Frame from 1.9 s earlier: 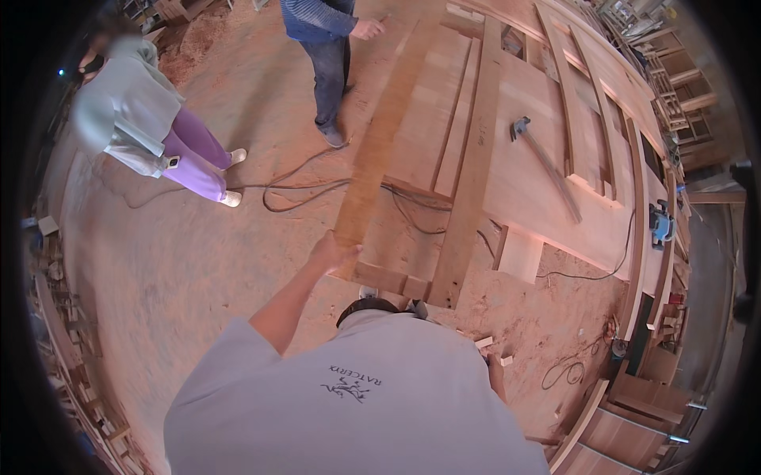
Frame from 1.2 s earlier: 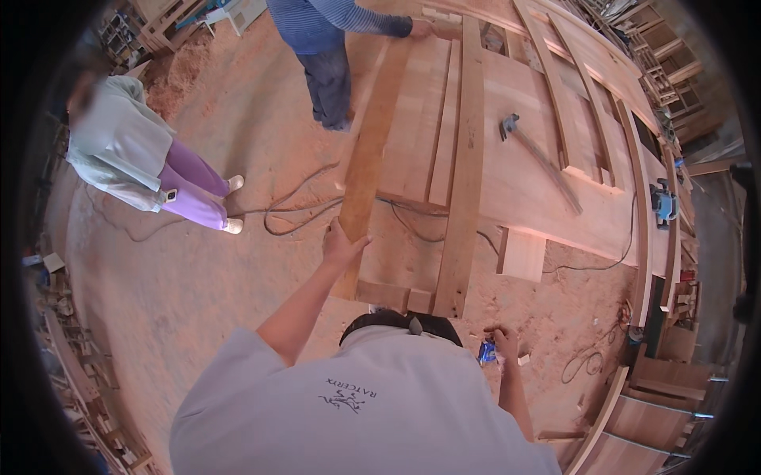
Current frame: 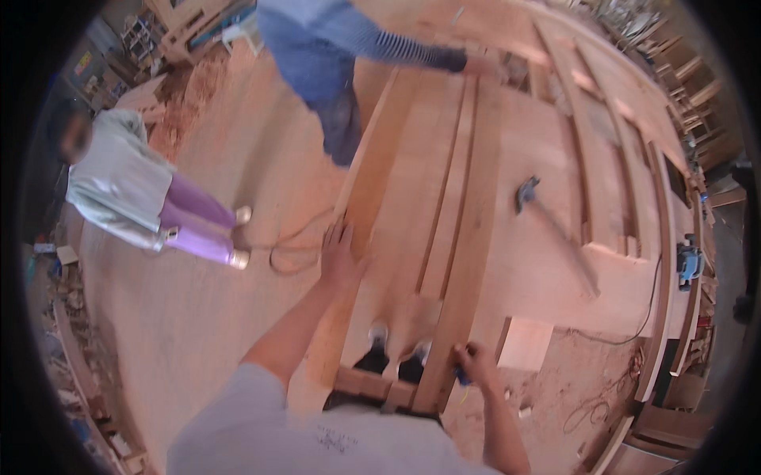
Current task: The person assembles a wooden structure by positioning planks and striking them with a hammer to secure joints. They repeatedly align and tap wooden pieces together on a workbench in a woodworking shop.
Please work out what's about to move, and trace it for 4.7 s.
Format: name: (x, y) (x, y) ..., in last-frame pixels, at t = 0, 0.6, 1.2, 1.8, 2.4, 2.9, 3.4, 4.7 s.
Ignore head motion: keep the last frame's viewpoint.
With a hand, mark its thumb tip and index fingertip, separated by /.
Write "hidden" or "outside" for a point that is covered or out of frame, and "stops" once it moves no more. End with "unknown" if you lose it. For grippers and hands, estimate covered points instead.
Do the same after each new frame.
long wooden frame: (414, 226) (421, 219) (421, 223) (405, 236) (421, 196) (429, 177) (483, 233) (502, 272)
claw hammer with wooden handle: (556, 234) (556, 234) (556, 234) (556, 234) (556, 234) (556, 234) (556, 234) (557, 277)
blue tape measure: (464, 373) (465, 375) (615, 305) (617, 292) stops
left hand: (371, 256)/(350, 222) (369, 252)/(352, 223) (347, 331)/(337, 310) (322, 385)/(300, 381) (344, 306)/(335, 301) (329, 322)/(316, 319) (397, 375)/(370, 386) (381, 385)/(372, 342)
right hand: (459, 347)/(464, 350) (461, 345)/(463, 354) (613, 303)/(623, 298) (535, 326)/(532, 322) (448, 371)/(454, 360) (430, 369)/(434, 369) (523, 284)/(523, 270) (556, 287)/(560, 273)

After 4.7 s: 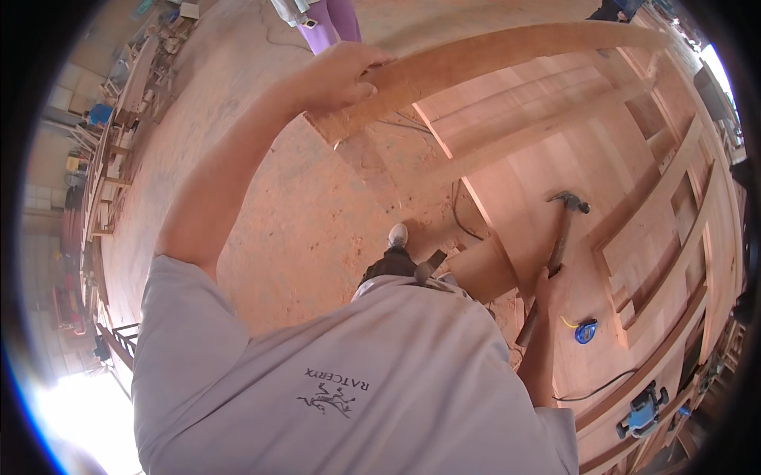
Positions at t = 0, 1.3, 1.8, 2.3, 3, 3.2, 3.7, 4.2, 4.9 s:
long wooden frame: (505, 95) (543, 98) (536, 103) (529, 117) (566, 124) (585, 136) (596, 149) (592, 132) (589, 115)
left hand: (375, 85)/(396, 62) (367, 143)/(379, 127) (377, 153)/(379, 144) (386, 176)/(385, 167) (466, 208)/(463, 211) (493, 236)/(490, 233) (570, 96)/(578, 80) (621, 144)/(639, 143) (593, 135)/(600, 129)
right hand: (545, 268)/(558, 264) (542, 275)/(555, 271) (483, 234)/(478, 231) (485, 248)/(477, 247) (601, 251)/(592, 263) (635, 232)/(631, 245) (623, 238)/(627, 254) (635, 252)/(648, 259) (538, 303)/(552, 307)

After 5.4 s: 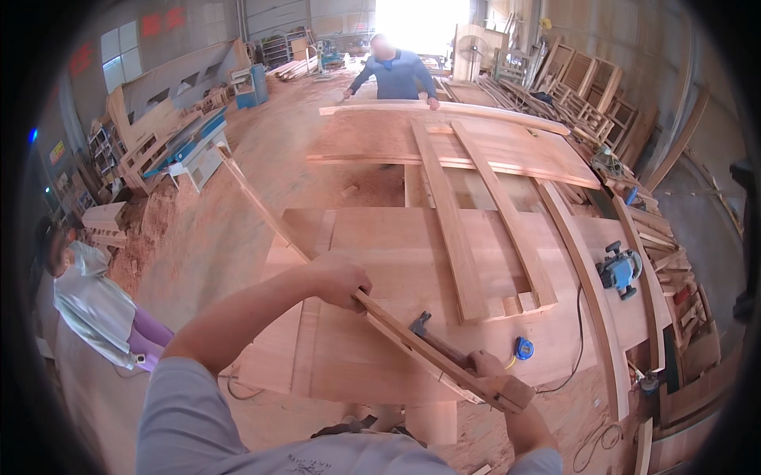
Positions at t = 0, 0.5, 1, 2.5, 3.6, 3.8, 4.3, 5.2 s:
long wooden frame: (345, 291) (344, 277) (382, 293) stops
claw hammer with wooden handle: (458, 356) (512, 368) outside hidden (412, 429) (420, 426) stops
left hand: (361, 313)/(358, 300) (372, 302)/(375, 288) (383, 280)/(401, 271) (386, 273)/(399, 275) (407, 294)/(426, 296) (409, 294)/(429, 296) (413, 291)/(430, 295) (415, 287)/(430, 290)
right hand: (467, 372)/(470, 358) (517, 397)/(525, 393) outside unknown

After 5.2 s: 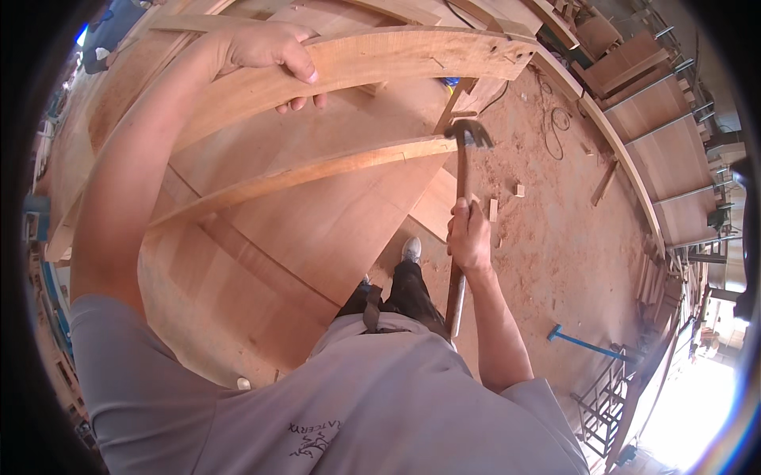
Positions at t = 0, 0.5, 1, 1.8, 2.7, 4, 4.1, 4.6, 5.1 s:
long wooden frame: (291, 125) (286, 124) (290, 121) (307, 115) (313, 117) (294, 107) (296, 105) (294, 101) (213, 183)
claw hammer with wooden handle: (463, 214) (489, 206) (477, 212) (486, 208) (607, 255) (486, 280) (482, 300) (497, 289) (581, 182)
left hand: (316, 77)/(330, 74) (310, 79)/(329, 74) (322, 82)/(336, 74) (308, 79)/(327, 73) (305, 86)/(326, 72) (282, 59)/(283, 24) (287, 54)/(286, 21) (289, 56)/(291, 32) (269, 118)/(248, 91)
right hand: (460, 201)/(457, 216) (488, 199)/(476, 210) (476, 203)/(467, 225) (487, 191)/(474, 205) (585, 245)/(556, 211) (481, 268)/(479, 281) (476, 288)/(475, 300) (489, 284)/(491, 292) (557, 170)/(546, 176)

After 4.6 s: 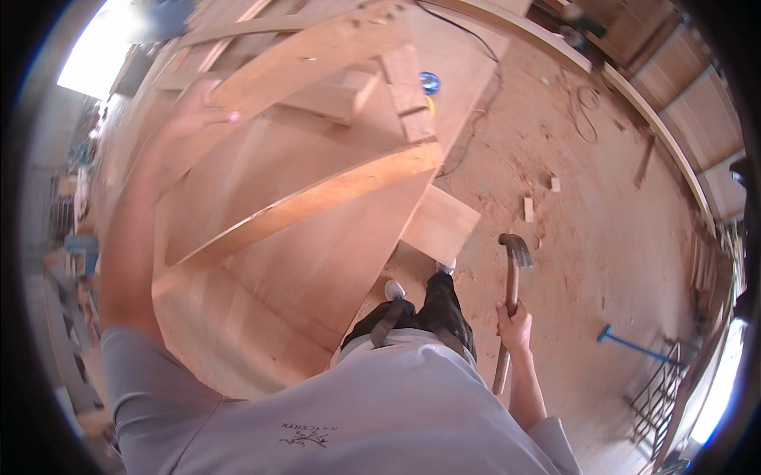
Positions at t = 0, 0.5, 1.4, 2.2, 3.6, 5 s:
long wooden frame: (256, 154) (196, 242) (186, 263) (282, 209) (215, 295) (229, 370)
claw hammer with wooden handle: (510, 306) (536, 193) (341, 153) outside (482, 259) (412, 384)
left hand: (235, 118)/(238, 91) (218, 186)/(199, 168) (139, 289)/(128, 285) (198, 274)/(177, 270) (172, 339)/(158, 316) (203, 377)/(189, 373)
right hand: (500, 302)/(504, 310) (492, 185)/(488, 193) (363, 140)/(317, 125) outside (468, 274)/(474, 268) (401, 389)/(409, 386)

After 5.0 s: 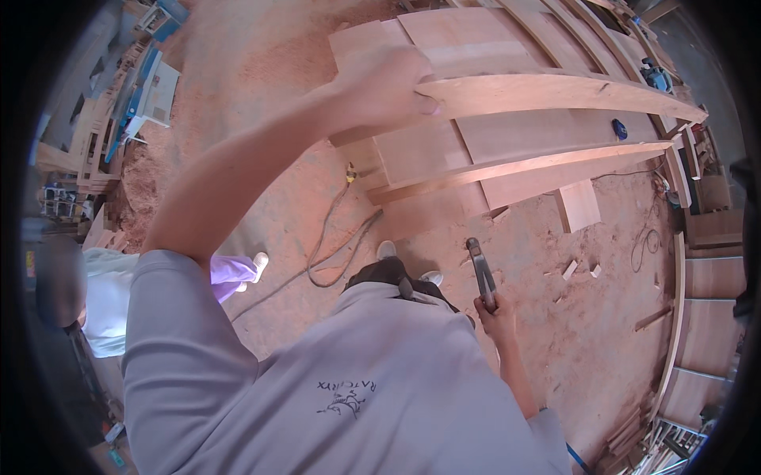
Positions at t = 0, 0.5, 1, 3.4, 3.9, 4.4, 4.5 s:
long wooden frame: (529, 128) (504, 137) (484, 122) hidden (449, 117) (479, 126) (488, 130)
claw hammer with wooden handle: (490, 303) (444, 269) (423, 263) (424, 286) (420, 281) (421, 281) (417, 267)
left hand: (434, 109)/(410, 93) (448, 126)/(454, 113) (439, 84)/(451, 66) unknown
right hand: (477, 301)/(482, 305) (434, 275)/(442, 269) (412, 260)/(425, 254) (415, 285)/(419, 287) (413, 281)/(420, 282) (394, 297)/(404, 282) (405, 286)/(405, 287)

